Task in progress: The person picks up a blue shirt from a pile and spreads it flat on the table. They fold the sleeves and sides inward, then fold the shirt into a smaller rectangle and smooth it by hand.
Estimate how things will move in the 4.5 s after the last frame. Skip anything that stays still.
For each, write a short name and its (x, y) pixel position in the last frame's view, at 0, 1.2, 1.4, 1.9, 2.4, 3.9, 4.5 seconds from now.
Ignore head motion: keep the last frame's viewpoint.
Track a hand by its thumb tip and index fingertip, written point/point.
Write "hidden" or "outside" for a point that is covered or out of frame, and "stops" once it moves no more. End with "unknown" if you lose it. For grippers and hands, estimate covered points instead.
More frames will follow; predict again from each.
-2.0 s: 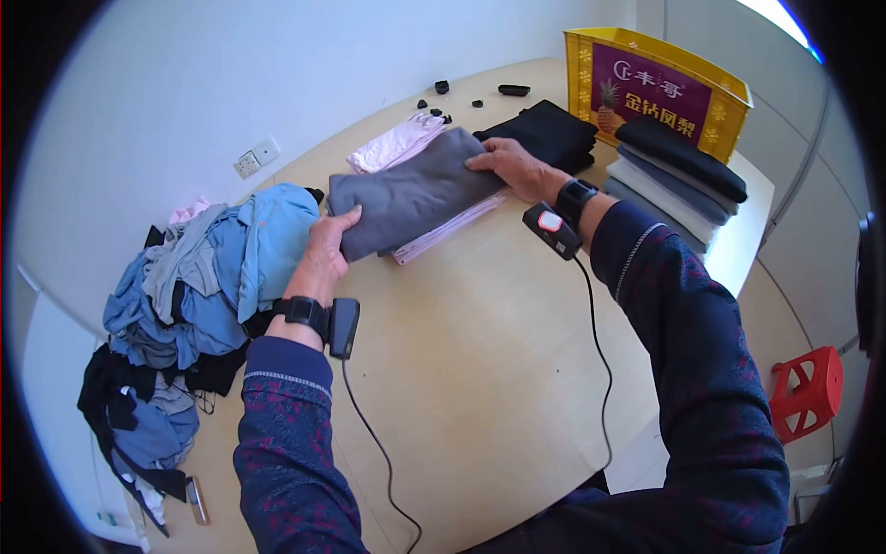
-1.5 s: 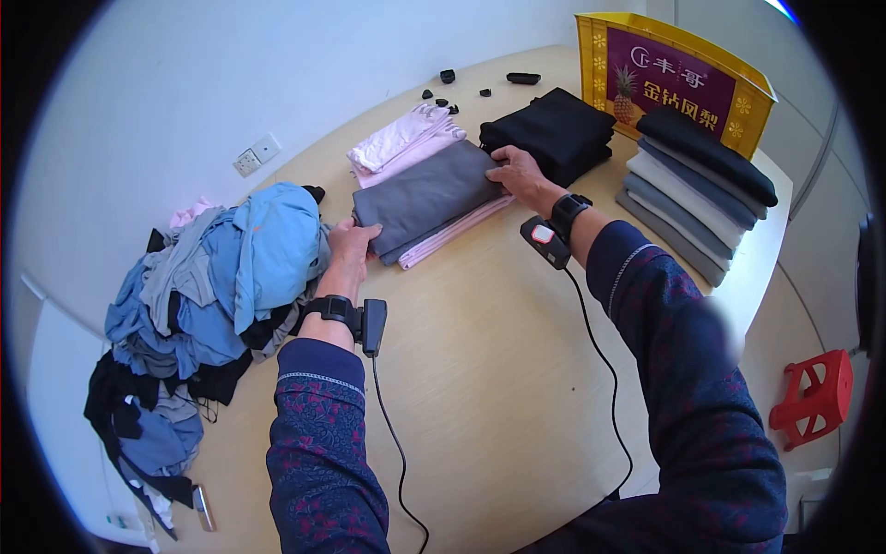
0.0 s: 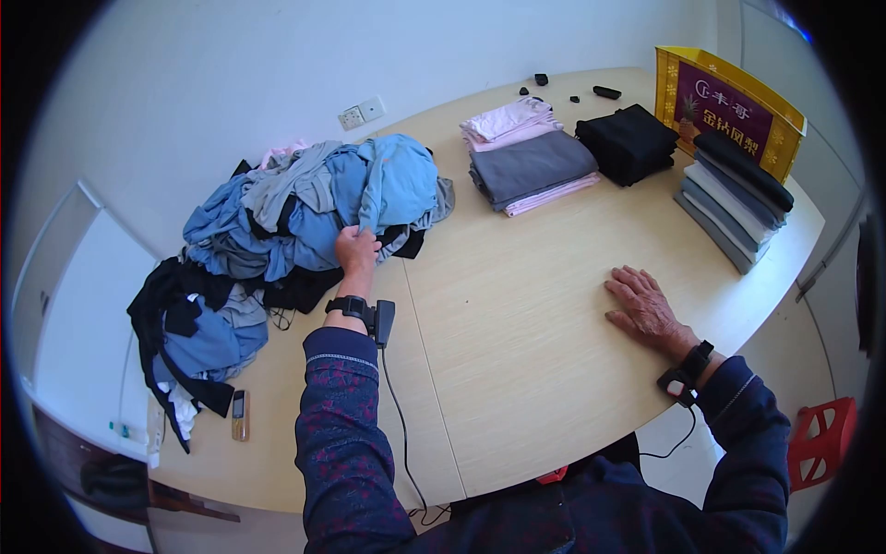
light blue T-shirt: (393, 183) (394, 407) (390, 409) (392, 420) (523, 423) (510, 403) (509, 397)
left hand: (370, 227)/(365, 225) (249, 520)/(255, 522) (266, 513)/(270, 516) (287, 512)/(290, 514) (400, 521)/(392, 520) (346, 421)/(340, 422) (336, 434)/(329, 435)
right hand: (611, 316)/(612, 284) (586, 301)/(591, 281) (496, 338)/(494, 311) (478, 336)/(468, 326) (682, 369)/(679, 359) (598, 362)/(598, 337) (709, 331)/(708, 325)

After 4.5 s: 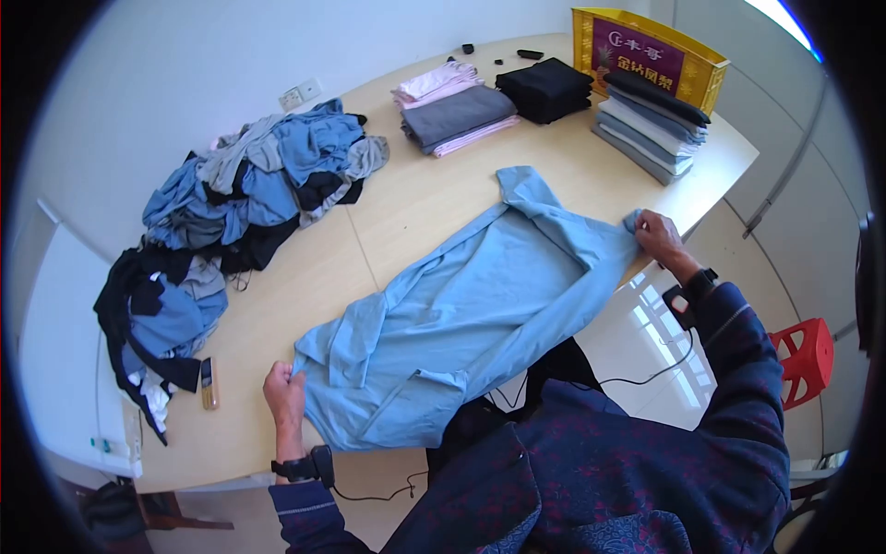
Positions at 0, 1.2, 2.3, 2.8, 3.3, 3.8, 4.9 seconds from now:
light blue T-shirt: (457, 316) (494, 308) (453, 342) (562, 396) (444, 372) (392, 306) (510, 232)
left hand: (299, 373)/(293, 375) (347, 317)/(352, 303) (267, 340)/(280, 333) (438, 548)/(441, 526) (242, 432)/(231, 408) (137, 299)/(135, 272) (185, 157)/(194, 151)
right hand: (636, 230)/(635, 226) (632, 180)/(630, 170) (634, 127)/(624, 120) (668, 124)/(656, 122) (667, 129)/(662, 123) (607, 51)/(609, 50) (633, 48)/(632, 47)

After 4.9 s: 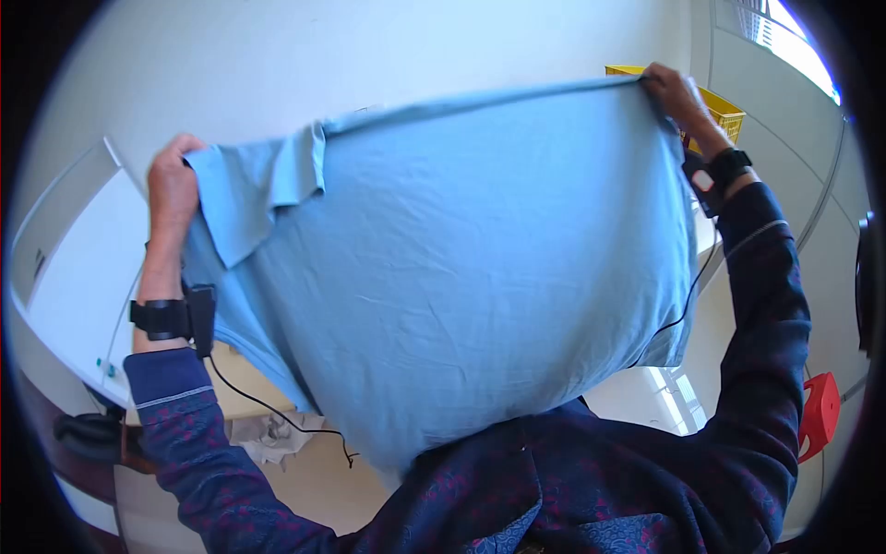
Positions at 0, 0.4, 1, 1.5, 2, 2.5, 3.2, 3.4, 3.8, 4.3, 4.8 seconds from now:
light blue T-shirt: (464, 263) (431, 302) (458, 316) (439, 320) (441, 305) (443, 313) (438, 316) (442, 314) (436, 319) (437, 323) (450, 312)
left hand: (195, 158)/(202, 155) (256, 209)/(261, 206) (303, 209)/(304, 207) (287, 238)/(278, 223) (327, 328)/(309, 289) (316, 333)/(297, 298) (320, 322)/(298, 293) (333, 307)/(313, 269) (326, 301)/(311, 270) (330, 297)/(319, 265) (328, 300)/(315, 263)
right hand: (643, 75)/(645, 75) (556, 142)/(558, 138) (554, 165)/(559, 162) (540, 173)/(552, 154) (350, 328)/(351, 288) (548, 226)/(566, 201) (555, 222)/(572, 198) unknown

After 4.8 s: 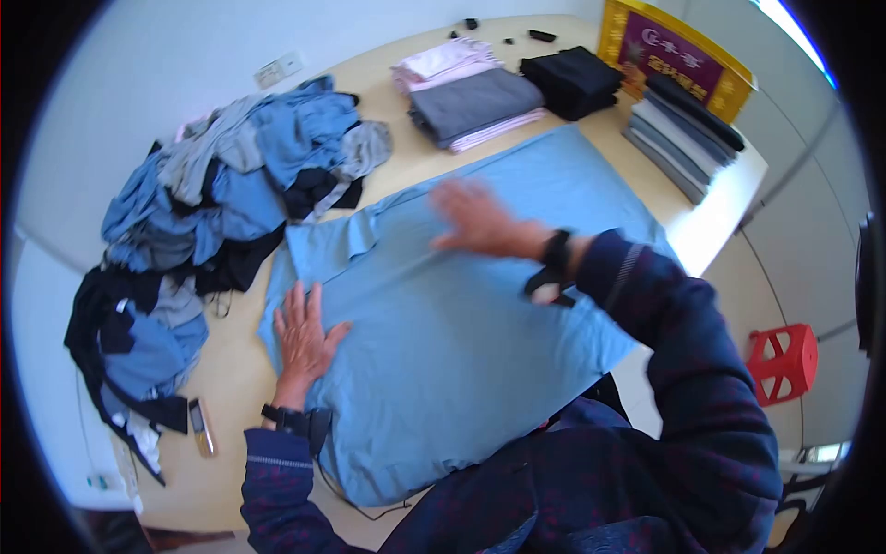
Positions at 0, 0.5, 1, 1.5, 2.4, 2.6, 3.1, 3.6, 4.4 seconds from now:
left hand: (344, 328)/(312, 286) (342, 329)/(305, 287) (338, 324)/(303, 289) (395, 410)/(347, 363) (423, 451)/(369, 401) (432, 464)/(379, 419) (426, 460)/(382, 420) (390, 407)/(343, 362) (371, 380)/(329, 334)
right hand: (437, 247)/(433, 200) (566, 160)/(574, 136) (494, 229)/(502, 184) (503, 321)/(501, 268) (517, 372)/(521, 314) (516, 390)/(516, 335) (662, 275)/(668, 241) (531, 285)/(528, 231) (575, 181)/(584, 155)

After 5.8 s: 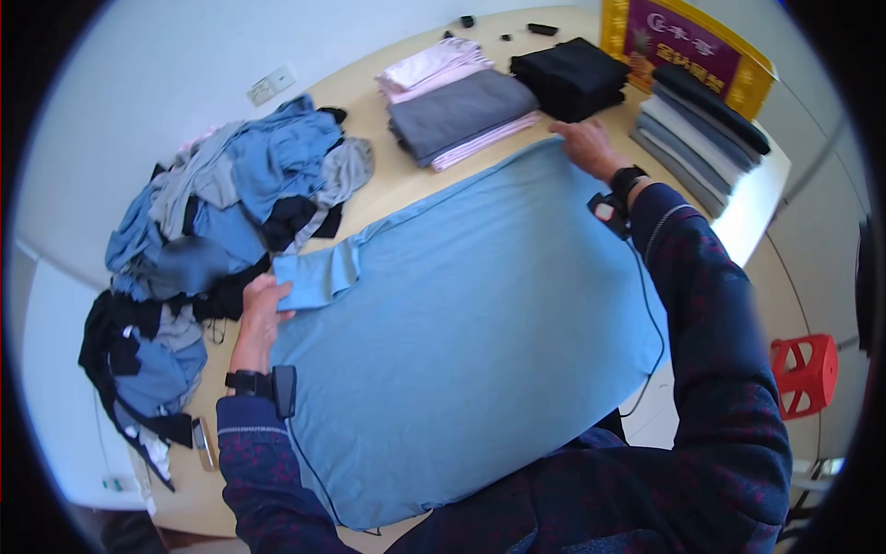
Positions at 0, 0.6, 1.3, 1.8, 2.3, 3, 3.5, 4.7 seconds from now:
light blue T-shirt: (464, 332) (463, 339) (474, 356) (470, 355) (469, 359) (468, 356) (471, 363) (455, 373)
left hand: (290, 282)/(286, 284) (242, 258)/(235, 242) (327, 449)/(324, 435) (279, 350)/(277, 362) (271, 362)/(269, 366) (280, 346)/(278, 363) (281, 354)/(281, 355) (272, 354)/(279, 339)
right hand: (570, 143)/(554, 135) (567, 133)/(567, 134) (634, 226)/(626, 216) (636, 228)/(628, 211) (635, 228)/(629, 212) (636, 227)/(630, 209) (369, 465)/(337, 454) (412, 435)/(391, 423)

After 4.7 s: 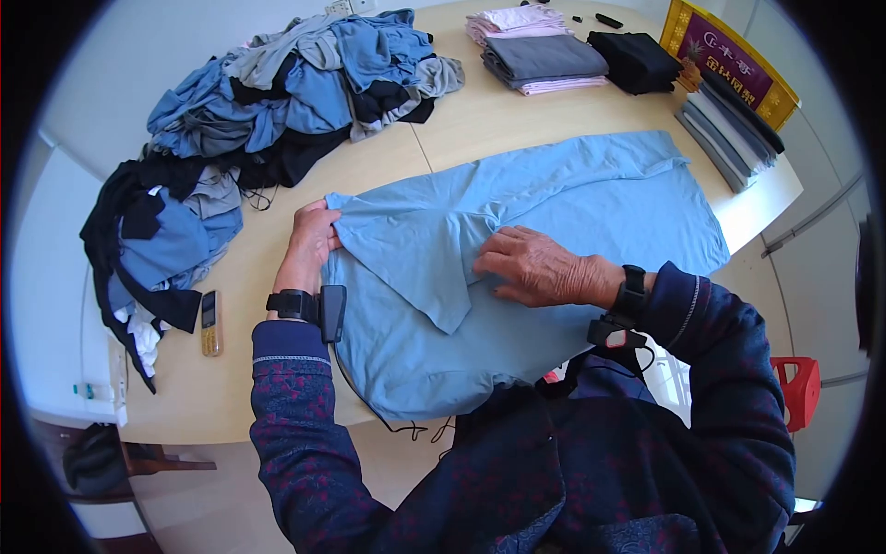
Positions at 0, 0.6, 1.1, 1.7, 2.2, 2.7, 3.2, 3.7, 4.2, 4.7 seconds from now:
light blue T-shirt: (512, 270) (514, 261) (536, 252) (528, 263) (528, 263) (528, 263) (526, 268) (526, 266) (527, 257) (527, 257)
left hand: (337, 212)/(347, 201) (340, 214)/(346, 202) (391, 222)/(373, 186) (410, 248)/(388, 200) (420, 236)/(400, 183) (401, 217)/(372, 191) (323, 212)/(334, 199) (311, 214)/(317, 212) (407, 228)/(388, 186) (408, 240)/(386, 191)
right hand: (497, 291)/(484, 271) (504, 262)/(498, 254) (612, 173)/(612, 162) (610, 164)/(616, 137) (637, 149)/(643, 124) (622, 158)/(629, 134) unknown

